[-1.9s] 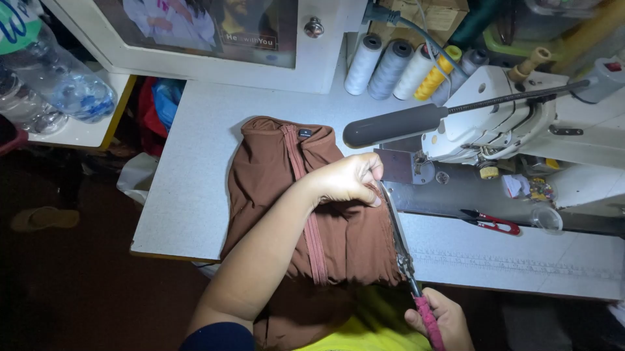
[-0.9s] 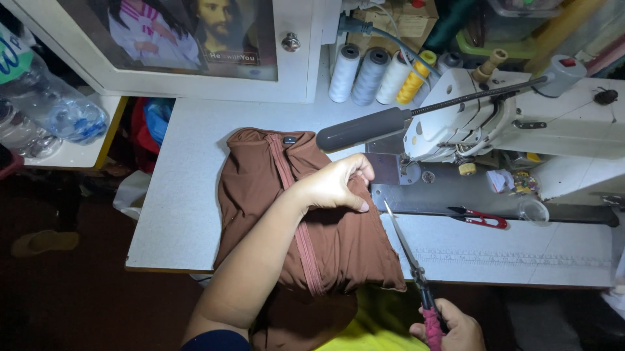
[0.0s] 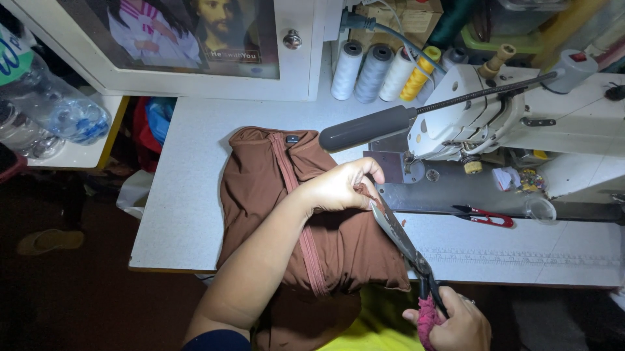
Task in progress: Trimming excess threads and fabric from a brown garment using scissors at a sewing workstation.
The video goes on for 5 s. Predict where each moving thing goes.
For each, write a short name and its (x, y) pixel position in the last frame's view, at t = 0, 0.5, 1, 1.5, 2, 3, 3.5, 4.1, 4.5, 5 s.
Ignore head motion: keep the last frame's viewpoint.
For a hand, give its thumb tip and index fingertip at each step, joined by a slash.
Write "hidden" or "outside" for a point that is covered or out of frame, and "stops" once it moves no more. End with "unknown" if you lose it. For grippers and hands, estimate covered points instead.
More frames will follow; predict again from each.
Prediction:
large scissors with pink-wrapped handle: (419, 263) (417, 259) (416, 259) (416, 259) (423, 258) (428, 258) (429, 258) (430, 258) (440, 257) (454, 290)
left hand: (372, 207)/(379, 185) (370, 208)/(383, 185) (374, 209)/(385, 187) (370, 209)/(384, 188) (379, 213)/(385, 187) (379, 215)/(386, 182) (383, 212)/(379, 181) (376, 211)/(379, 182) (380, 213)/(384, 188) (386, 236)/(397, 215)
right hand: (404, 311)/(436, 313) (401, 307)/(434, 311) (398, 308)/(433, 310) (401, 304)/(439, 315) (409, 303)/(443, 316) (414, 302)/(460, 311) (415, 297)/(460, 313) (419, 295)/(459, 311) (428, 300)/(467, 315) (440, 333)/(460, 335)

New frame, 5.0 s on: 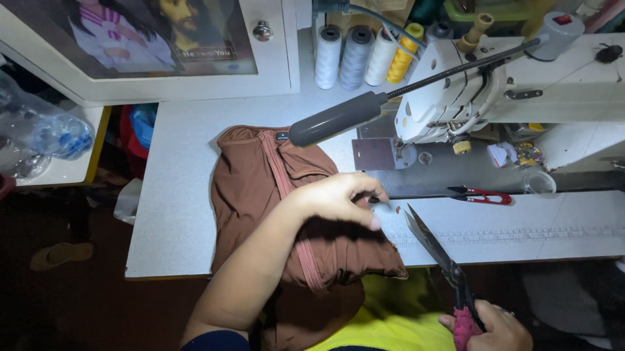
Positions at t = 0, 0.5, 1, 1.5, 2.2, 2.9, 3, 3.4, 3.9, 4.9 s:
large scissors with pink-wrapped handle: (452, 273) (452, 281) (435, 267) (427, 265) (421, 261) (421, 262) (421, 262) (433, 261) (468, 257) (496, 264)
left hand: (376, 226)/(387, 203) (375, 193)/(363, 190) (381, 187)/(364, 187) (381, 183)/(363, 184) (380, 185)/(363, 186) (380, 185)/(361, 186) (381, 185)/(361, 186) (373, 202)/(360, 194) (342, 211)/(352, 210) (351, 214)/(403, 218)
right hand: (440, 318)/(461, 318) (442, 325)/(471, 340) (418, 309)/(456, 322) (422, 317)/(443, 313) (417, 311)/(439, 310) (419, 312)/(440, 314) (418, 311)/(442, 314) (435, 310)/(456, 319) (473, 295)/(509, 314) (506, 315)/(550, 322)

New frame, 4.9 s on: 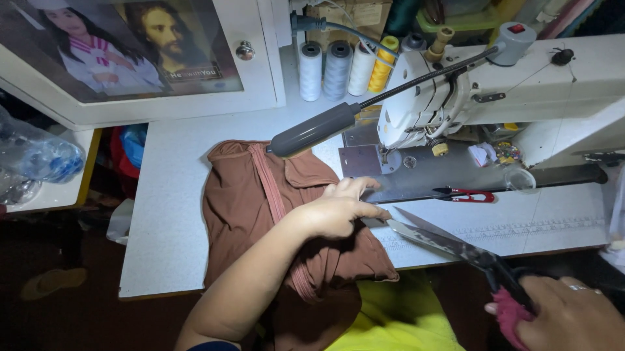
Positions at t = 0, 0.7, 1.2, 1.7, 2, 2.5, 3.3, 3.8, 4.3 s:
large scissors with pink-wrapped handle: (478, 258) (356, 173) (273, 121) stops
small brown fabric scraps: (382, 219) (382, 219) (382, 219) (382, 219) hidden hidden (437, 240) hidden hidden
left hand: (337, 219)/(388, 220) (328, 236)/(332, 222) (320, 226)/(332, 212) (317, 227)/(320, 206) (316, 211)/(315, 205) (315, 195)/(311, 195) (315, 196)/(313, 197) (311, 208)/(310, 202) (311, 205)/(311, 198)
right hand: (493, 308)/(534, 312) (392, 214)/(392, 201) (308, 137)/(311, 134) (388, 216)/(372, 207) (380, 245)/(353, 218) (444, 253)/(423, 255) (438, 250)/(438, 235) (403, 223)/(404, 226) (374, 220)/(372, 221)

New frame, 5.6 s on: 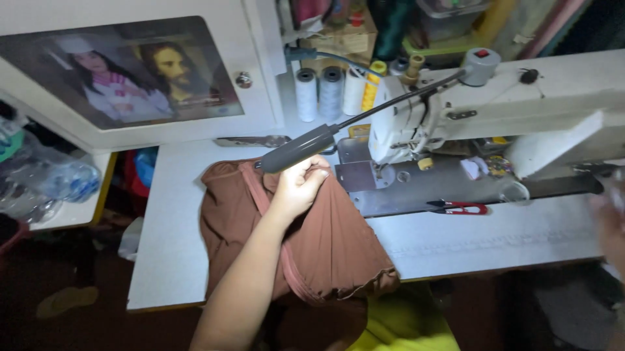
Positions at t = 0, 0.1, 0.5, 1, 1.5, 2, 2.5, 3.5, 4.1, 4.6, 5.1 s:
large scissors with pink-wrapped handle: (273, 141) (273, 141) (273, 141) (273, 141) (273, 141) (273, 141) (273, 141) (275, 144) (315, 158) (383, 213) (408, 295)
left hand: (324, 169)/(327, 171) (322, 169)/(325, 167) (312, 164)/(316, 164) (313, 165)/(315, 167) (314, 163)/(311, 174) (313, 164)/(313, 173) (311, 164)/(312, 168) (294, 191)/(300, 187) (342, 239)/(353, 229) (346, 227)/(350, 226) (357, 217)/(349, 214)
right hand: (592, 195)/(589, 191) (510, 228)/(511, 202) (354, 241)/(358, 233) (365, 253)/(363, 254) (366, 267)/(357, 267) (363, 265)/(358, 265) (361, 260)/(365, 242) (314, 165)/(312, 164) (331, 183)/(342, 179) (399, 273)/(413, 268) outside/(432, 348)

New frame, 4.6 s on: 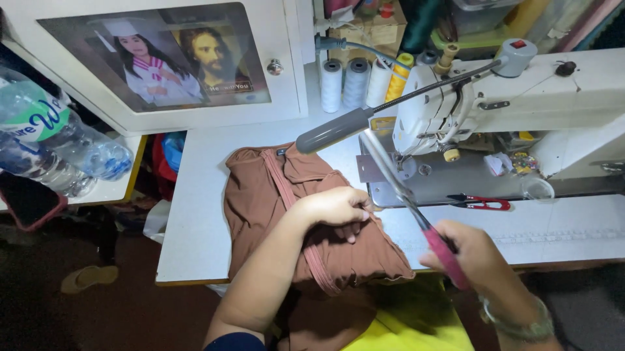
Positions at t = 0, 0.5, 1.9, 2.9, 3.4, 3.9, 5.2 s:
large scissors with pink-wrapped handle: (407, 199) (424, 286) (405, 281) (401, 274) (401, 276) (455, 272) (430, 227)
left hand: (366, 214)/(370, 213) (378, 204)/(370, 201) (369, 188)/(376, 205) (369, 188)/(376, 208) (366, 186)/(376, 207) (366, 177)/(373, 200) (376, 196)/(377, 199)
right hand: (419, 261)/(433, 257) (432, 346)/(445, 341) (439, 333)/(426, 330) (427, 323)/(432, 327) (416, 322)/(434, 325) (463, 327)/(479, 325) (452, 276)/(459, 273)

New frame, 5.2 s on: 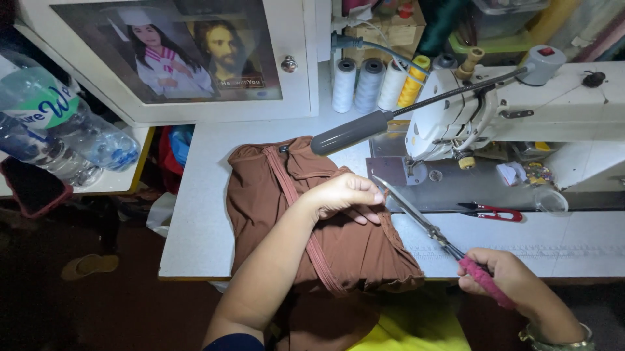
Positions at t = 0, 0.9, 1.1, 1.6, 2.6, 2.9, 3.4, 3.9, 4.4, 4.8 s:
large scissors with pink-wrapped handle: (436, 234) (318, 159) (307, 141) (291, 124) (289, 118) stops
brown zippered garment: (314, 224) (307, 227) (307, 228) (308, 223) (310, 211) (311, 211) (312, 223) (315, 217) stops
left hand: (383, 199)/(383, 202) (366, 209)/(372, 207) (362, 201)/(367, 201) (367, 195)/(372, 198) (371, 197)/(375, 197) (370, 195)/(377, 193) (368, 189)/(376, 184) (341, 162)/(353, 148) (348, 167)/(349, 172) (348, 179)/(351, 178)
right hand: (456, 285)/(463, 282) (358, 174)/(359, 168) (334, 152)/(339, 151) (322, 139)/(315, 129) outside outside (527, 248)/(534, 217) (417, 251)/(417, 248) (439, 238)/(432, 251) (441, 247)/(436, 252)

